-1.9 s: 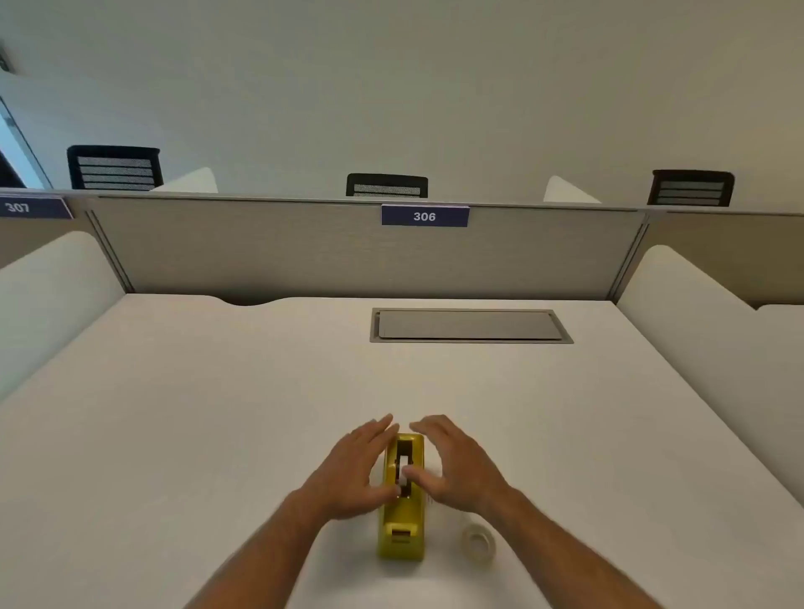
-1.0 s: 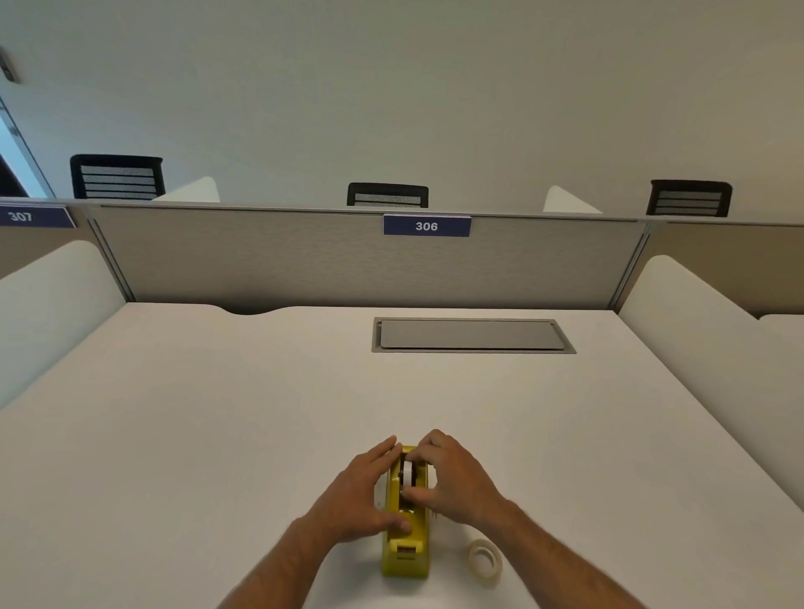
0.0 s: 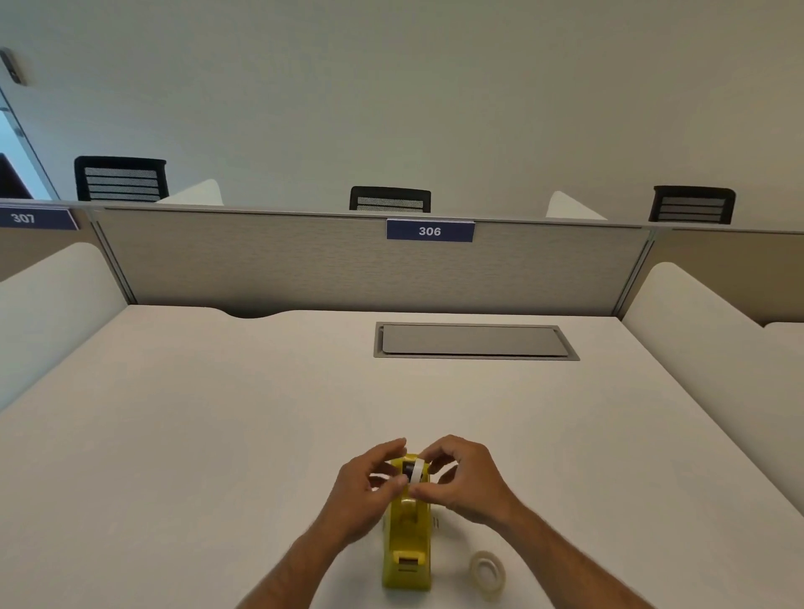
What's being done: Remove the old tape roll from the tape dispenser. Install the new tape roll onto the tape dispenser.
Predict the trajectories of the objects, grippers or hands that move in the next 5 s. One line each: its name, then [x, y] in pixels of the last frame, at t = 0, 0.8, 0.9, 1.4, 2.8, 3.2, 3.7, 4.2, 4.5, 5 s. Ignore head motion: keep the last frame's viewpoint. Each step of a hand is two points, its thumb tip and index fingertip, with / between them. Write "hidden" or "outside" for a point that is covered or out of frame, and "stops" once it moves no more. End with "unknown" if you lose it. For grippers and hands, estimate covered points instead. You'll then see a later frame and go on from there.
small white tape roll: [417, 472] [418, 477] [423, 474] [455, 495] hidden hidden hidden hidden hidden hidden
beige clear tape roll: [487, 574] [487, 574] [487, 574] [487, 574] [437, 484] [431, 484] [426, 479] [420, 480] [411, 482] [403, 478]
black tape spindle: [408, 471] [418, 476] [408, 474] [411, 468] [422, 481] [420, 483] [415, 481] [413, 481] [418, 483] [424, 487]
left hand: [406, 477]/[407, 440] [419, 488]/[418, 455] [416, 485]/[417, 456] [409, 483]/[416, 453] [416, 489]/[422, 463] [413, 491]/[423, 465] [409, 487]/[421, 463] [410, 485]/[429, 464] [406, 485]/[418, 460] [412, 503]/[412, 443]
right hand: [407, 491]/[417, 465] [412, 479]/[411, 461] [414, 474]/[414, 459] [458, 489]/[455, 479] [430, 520]/[431, 469] [424, 517]/[423, 466] [418, 512]/[418, 463] [410, 514]/[413, 465] [403, 511]/[406, 467] [394, 501]/[403, 457]

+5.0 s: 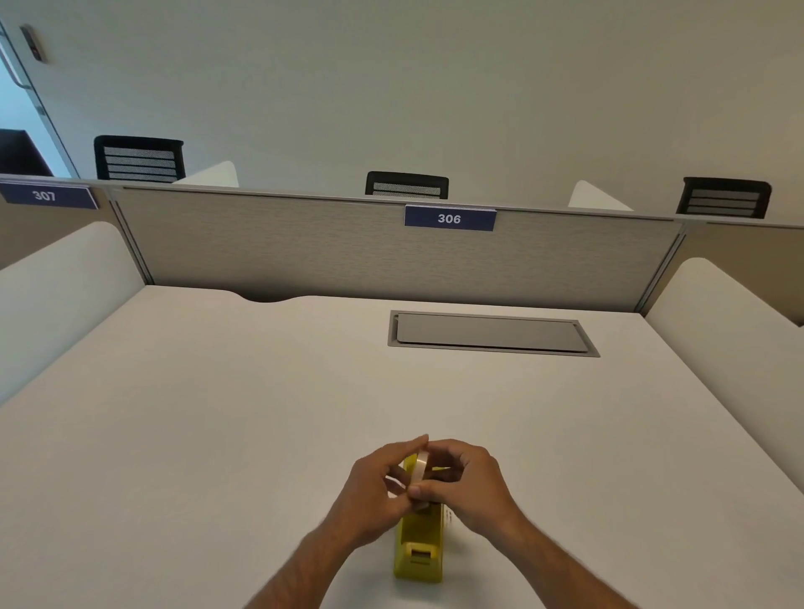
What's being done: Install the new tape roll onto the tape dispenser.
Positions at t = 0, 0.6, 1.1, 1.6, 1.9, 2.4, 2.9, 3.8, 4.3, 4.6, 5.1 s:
beige clear tape roll: [418, 471] [429, 469] [433, 468] [435, 467] [436, 467] [434, 466] [432, 464] [427, 473] [426, 479] stops
black tape spindle: [440, 481] [449, 485] [443, 470] [429, 468] [429, 469] [425, 471] [422, 465] [420, 473] [418, 480] [418, 485] [418, 487]
left hand: [427, 497]/[428, 436] [444, 503]/[432, 449] [450, 495]/[434, 443] [449, 498]/[440, 445] [448, 502]/[440, 447] [441, 499]/[434, 448] [429, 503]/[418, 446] [431, 516]/[415, 449] [431, 514]/[415, 449] [428, 520]/[415, 448] [429, 506]/[424, 452]
right hand: [408, 494]/[418, 449] [439, 462]/[445, 472] [447, 468]/[438, 458] [442, 474]/[439, 457] [440, 475]/[438, 455] [423, 494]/[428, 443] [418, 488]/[425, 451] [416, 499]/[421, 458] [415, 500]/[417, 455] [416, 503]/[416, 457] [423, 493]/[416, 470]

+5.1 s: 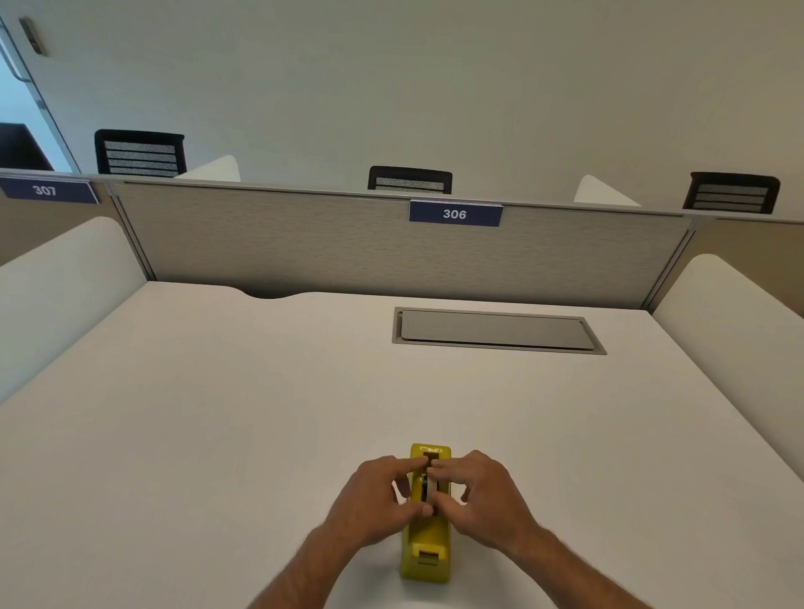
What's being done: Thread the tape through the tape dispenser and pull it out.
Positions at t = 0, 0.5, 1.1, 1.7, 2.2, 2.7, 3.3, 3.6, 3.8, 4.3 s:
right hand: [430, 494]/[422, 470] [429, 494]/[425, 477] [431, 486]/[428, 480] [432, 481]/[428, 477] [431, 483]/[427, 476] [432, 486]/[427, 470] [432, 478]/[426, 473] [432, 486]/[426, 471] [433, 478]/[427, 472] [432, 485]/[427, 472]

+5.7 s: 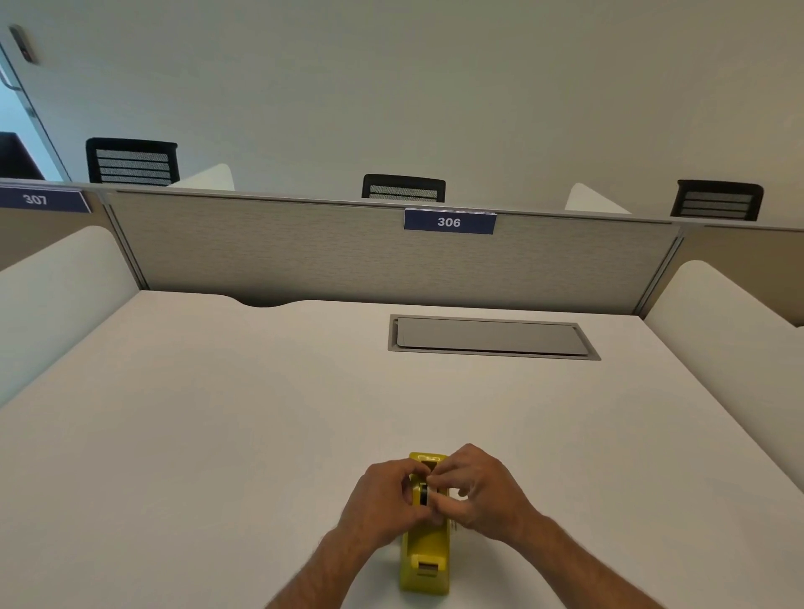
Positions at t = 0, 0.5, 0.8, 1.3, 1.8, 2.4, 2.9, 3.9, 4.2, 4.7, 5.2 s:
left hand: [451, 517]/[435, 469] [449, 513]/[434, 467] [449, 513]/[434, 467] [448, 509]/[434, 466] [451, 515]/[436, 469] [447, 518]/[435, 470] [446, 517]/[435, 472] [435, 503]/[434, 466] [446, 507]/[435, 466] [442, 514]/[433, 468] [431, 540]/[421, 448]
right hand: [431, 491]/[426, 483] [431, 496]/[425, 478] [428, 493]/[424, 481] [430, 498]/[424, 477] [431, 490]/[424, 484] [431, 497]/[428, 488] [431, 500]/[431, 497] [425, 499]/[435, 500] [432, 495]/[434, 492] [433, 504]/[435, 503] [434, 514]/[439, 510]

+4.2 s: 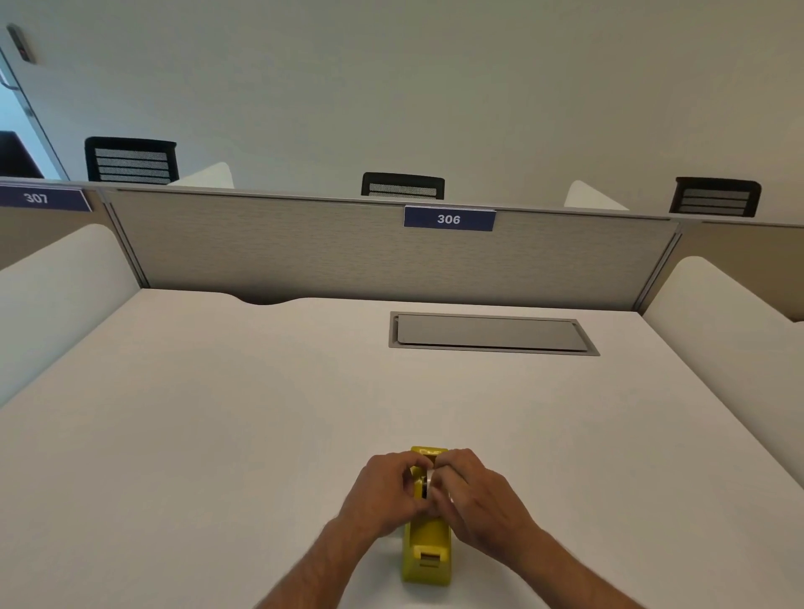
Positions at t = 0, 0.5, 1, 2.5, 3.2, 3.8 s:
left hand: [447, 500]/[436, 460] [444, 507]/[434, 462] [433, 532]/[422, 442] [432, 534]/[416, 443] stops
right hand: [434, 487]/[436, 485] [435, 497]/[437, 496] [436, 507]/[441, 503] [431, 567]/[439, 568] [432, 596]/[435, 582] [436, 578]/[448, 570]

